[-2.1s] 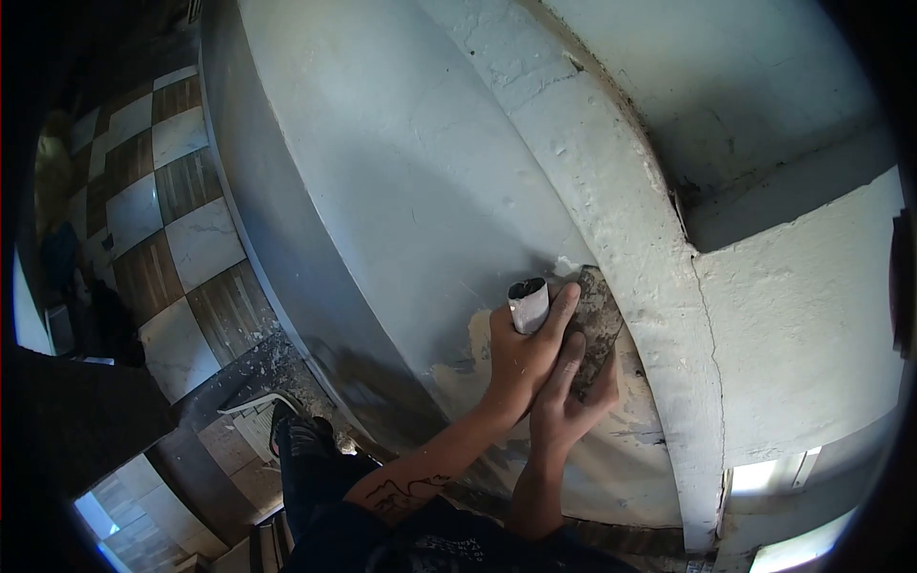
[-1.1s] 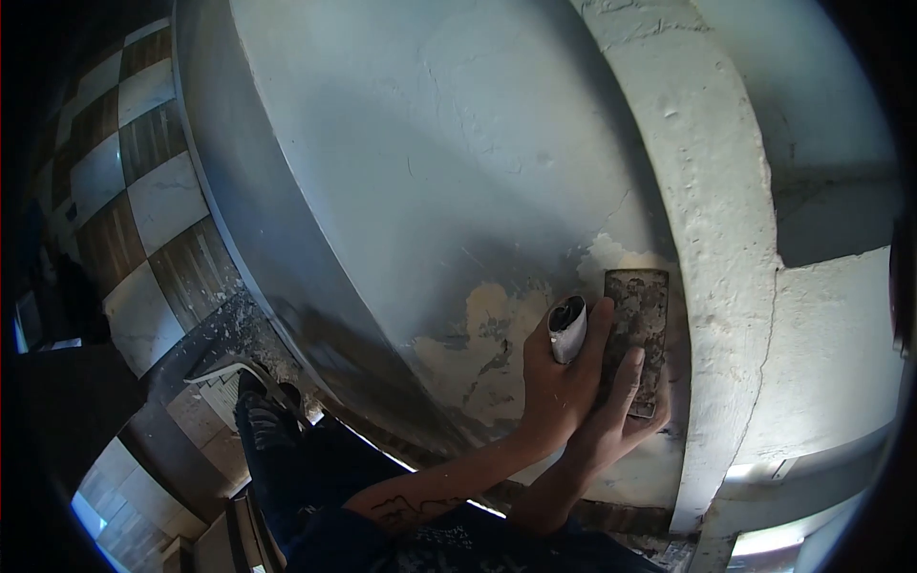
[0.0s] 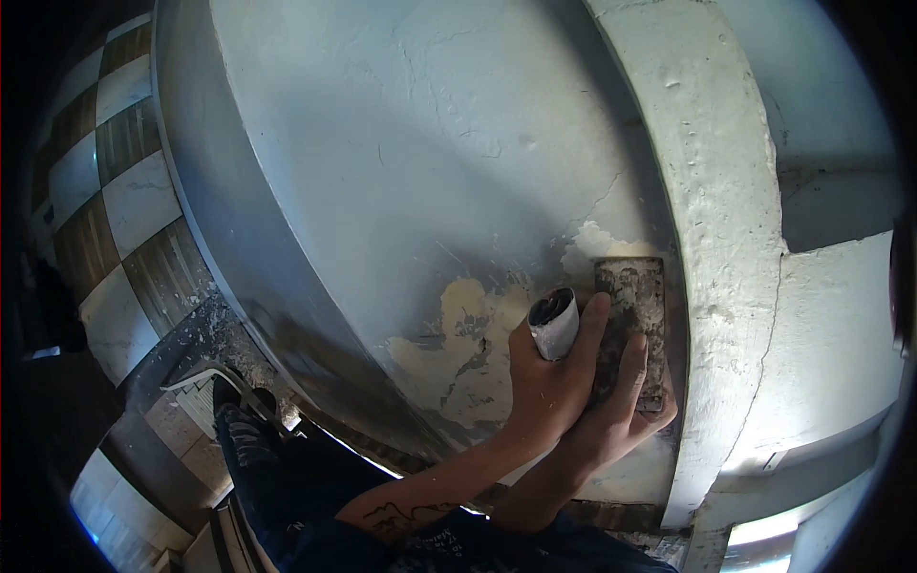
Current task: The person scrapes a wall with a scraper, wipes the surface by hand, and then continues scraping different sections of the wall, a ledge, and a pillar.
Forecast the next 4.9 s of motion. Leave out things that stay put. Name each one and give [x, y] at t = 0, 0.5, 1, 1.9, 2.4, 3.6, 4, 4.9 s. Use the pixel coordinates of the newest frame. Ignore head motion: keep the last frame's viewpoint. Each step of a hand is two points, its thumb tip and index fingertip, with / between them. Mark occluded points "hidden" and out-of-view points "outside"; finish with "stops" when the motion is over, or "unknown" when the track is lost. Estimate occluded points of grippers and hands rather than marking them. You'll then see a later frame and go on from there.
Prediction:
metal paint scraper: [630, 322] [617, 312] [609, 302] [594, 312] [593, 316] [582, 358] [592, 349] [587, 349]
rolled piece of sandpaper: [553, 324] [535, 310] [524, 302] [511, 310] [513, 320] [513, 358] [517, 342] [521, 344]
left hand: [604, 302]/[599, 316] [589, 295]/[588, 305] [570, 279]/[565, 291] [562, 280]/[554, 302] [557, 291]/[548, 300] [558, 343]/[551, 348] [570, 329]/[563, 339] [567, 329]/[558, 337]
right hand: [632, 339]/[648, 361] [624, 333]/[642, 350] [613, 314]/[627, 331] [594, 329]/[597, 319] [596, 333]/[620, 339] [559, 382]/[595, 391] [564, 372]/[602, 386] [564, 381]/[596, 392]

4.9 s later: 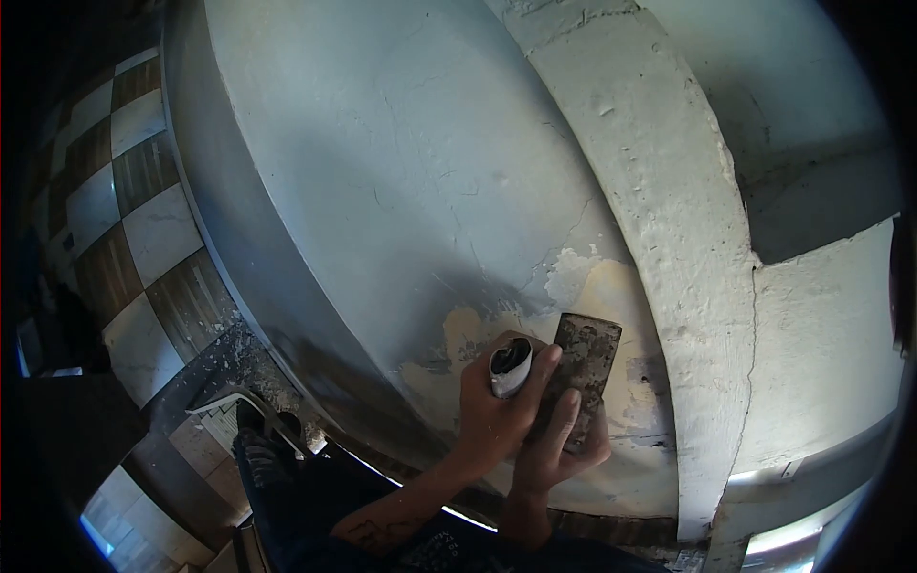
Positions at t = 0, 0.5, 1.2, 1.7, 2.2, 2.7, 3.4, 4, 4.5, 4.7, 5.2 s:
metal paint scraper: [583, 368] [579, 371] [596, 357] [567, 361] [574, 322] [566, 329] [592, 292] [581, 307] [581, 325] [592, 298] [593, 278]
rolled piece of sandpaper: [510, 367] [507, 368] [507, 356] [484, 356] [491, 317] [490, 325] [509, 281] [503, 297] [503, 313] [513, 285] [508, 268]
left hand: [554, 351]/[546, 359] [547, 348]/[544, 352] [560, 338]/[554, 341] [536, 335]/[533, 341] [540, 306]/[540, 313] [535, 302]/[525, 315] [560, 268]/[546, 285] [542, 279]/[532, 294] [549, 298]/[539, 312] [557, 277]/[545, 294] [553, 265]/[540, 289]
right hand: [560, 400]/[594, 410] [544, 400]/[583, 387] [541, 391]/[572, 378] [546, 381]/[553, 372] [550, 355]/[556, 340] [544, 346]/[553, 337] [567, 328]/[584, 325] [561, 327]/[560, 316] [562, 337]/[556, 328] [570, 326]/[564, 315] [574, 316]/[574, 306]

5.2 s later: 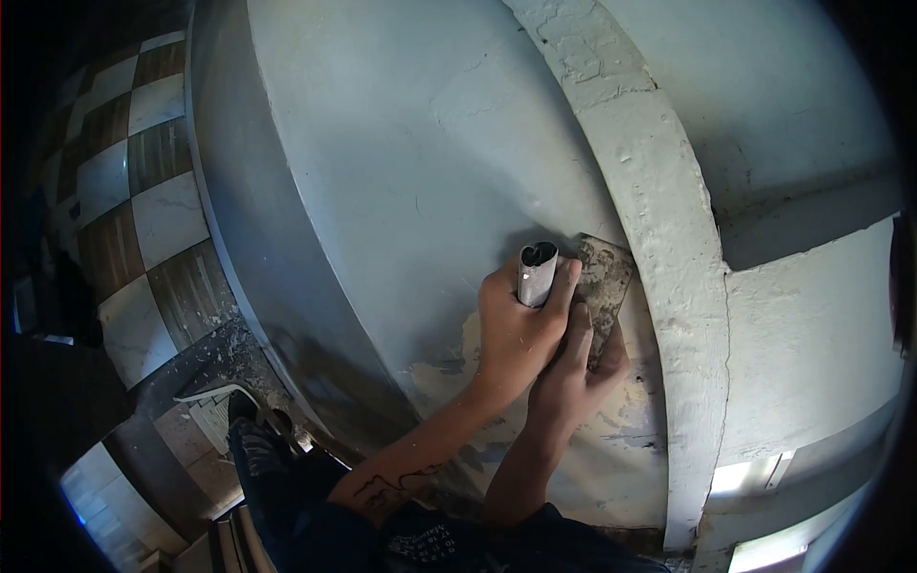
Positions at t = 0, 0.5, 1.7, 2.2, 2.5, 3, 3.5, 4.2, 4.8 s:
metal paint scraper: [602, 288] [588, 305] [568, 298] [556, 310] [557, 310] [569, 299] [589, 278] [570, 289] [579, 282]
rolled piece of sandpaper: [536, 274] [522, 298] [504, 295] [497, 308] [495, 311] [503, 297] [521, 271] [503, 283] [515, 280]
left hand: [572, 273]/[560, 292] [557, 281]/[551, 301] [542, 280]/[537, 292] [528, 289]/[525, 302] [535, 288]/[530, 300] [543, 276]/[537, 290] [559, 270]/[548, 285] [539, 263]/[533, 276] [545, 257]/[539, 271]
right hand: [585, 317]/[584, 311] [568, 323]/[576, 321] [541, 315]/[558, 311] [545, 321]/[549, 313] [552, 318]/[549, 308] [562, 314]/[561, 318] [569, 304]/[565, 294] [566, 297]/[560, 297] [562, 297]/[555, 295]

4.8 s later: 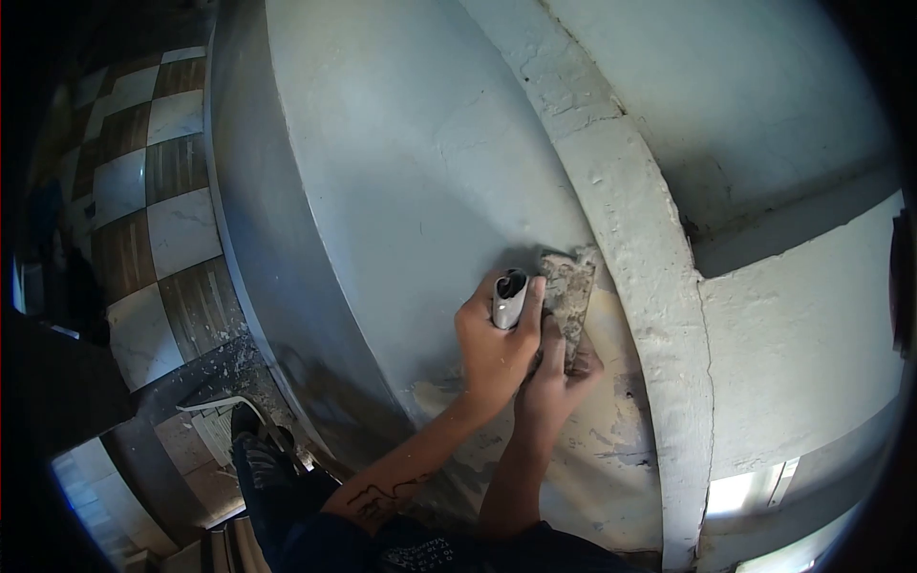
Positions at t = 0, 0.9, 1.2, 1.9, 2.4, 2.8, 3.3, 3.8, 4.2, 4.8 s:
metal paint scraper: [567, 299] [557, 306] [566, 291] [580, 260] [588, 273] [576, 343] [583, 321] [585, 318] [582, 335] [578, 342]
rolled piece of sandpaper: [509, 298] [499, 304] [509, 289] [528, 252] [538, 264] [522, 346] [529, 329] [529, 325] [526, 341] [520, 348]
left hand: [536, 277]/[531, 290] [528, 286]/[520, 302] [531, 269]/[524, 283] [544, 247]/[530, 270] [557, 246]/[542, 266] [548, 327]/[534, 345] [553, 314]/[547, 327] [553, 314]/[552, 332] [555, 329]/[552, 344] [551, 323]/[546, 344]
right hand: [551, 314]/[546, 312] [551, 317]/[540, 320] [553, 312]/[545, 309] [564, 292]/[553, 287] [566, 293]/[555, 284] [567, 358]/[561, 353] [577, 338]/[573, 329] [576, 345]/[570, 342] [579, 357]/[575, 350] [577, 355]/[572, 353]

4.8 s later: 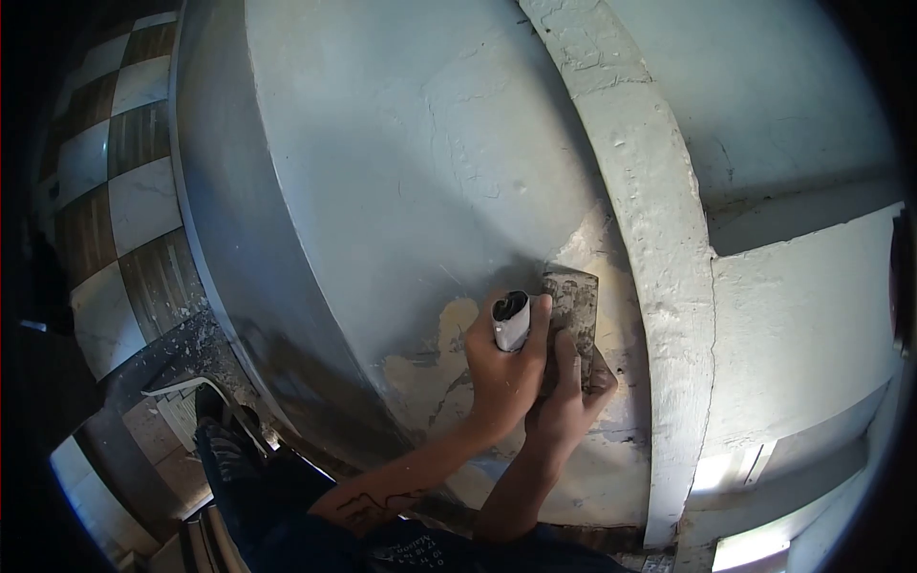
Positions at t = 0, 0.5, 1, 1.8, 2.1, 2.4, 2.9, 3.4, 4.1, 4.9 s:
metal paint scraper: [570, 315] [575, 298] [578, 295] [437, 336] [323, 368] [326, 408] [423, 429] [443, 416] [433, 448] [415, 443]
rolled piece of sandpaper: [512, 321] [512, 296] [516, 297] [383, 342] [258, 372] [235, 419] [320, 439] [438, 398] [521, 302] [556, 351]
left hand: [546, 295]/[539, 317] [551, 277]/[542, 296] [551, 273]/[546, 293] [411, 320]/[408, 329] [285, 353]/[283, 350] [272, 399]/[273, 397] [364, 419]/[355, 421] [456, 378]/[453, 335] [555, 307]/[507, 248] [561, 359]/[581, 331]
right hand: [570, 329]/[563, 327] [567, 317]/[568, 312] [565, 315]/[563, 307] [439, 356]/[438, 362] [334, 393]/[341, 383] [345, 433]/[340, 424] [443, 435]/[429, 428] [460, 422]/[445, 416] [431, 455]/[421, 446] [418, 439]/[430, 436]

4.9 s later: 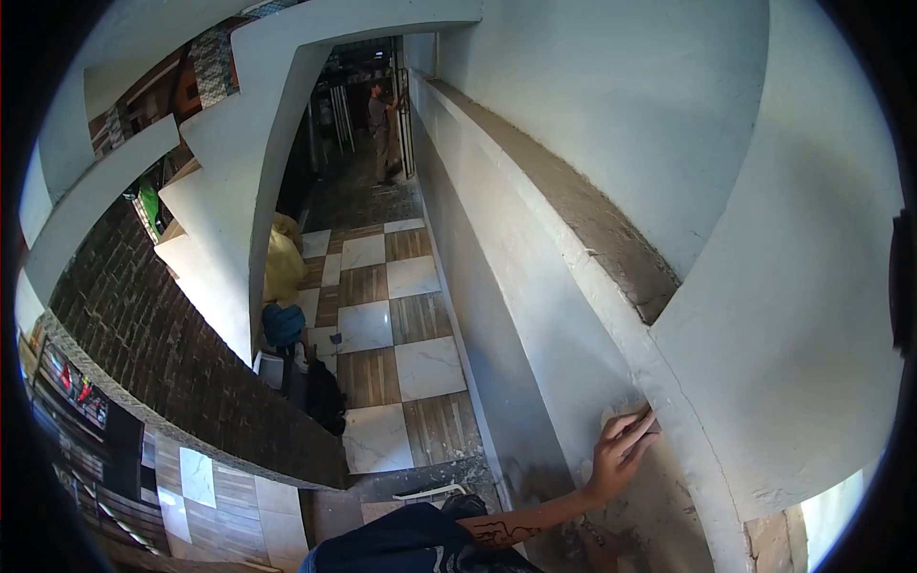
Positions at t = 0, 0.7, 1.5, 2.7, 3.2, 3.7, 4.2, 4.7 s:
metal paint scraper: [587, 536] [612, 525] [644, 531] [644, 539] [630, 526] [581, 499] [591, 485] [583, 479]
rolled piece of sandpaper: [639, 427] [635, 427] [640, 429] [624, 449] [592, 474] [585, 467] [572, 477] [568, 464]
left hand: [653, 437]/[653, 410] [641, 440]/[640, 412] [649, 438]/[647, 415] [624, 463]/[620, 436] [590, 461]/[608, 451] [573, 467]/[590, 470] [571, 463]/[585, 468] [571, 463]/[577, 441]
right hand: [590, 531]/[604, 534] [618, 532]/[620, 528] [644, 541]/[645, 535] [642, 553]/[649, 549] [625, 542]/[639, 529] [561, 523]/[587, 496] [579, 509]/[603, 476] [567, 503]/[596, 470]

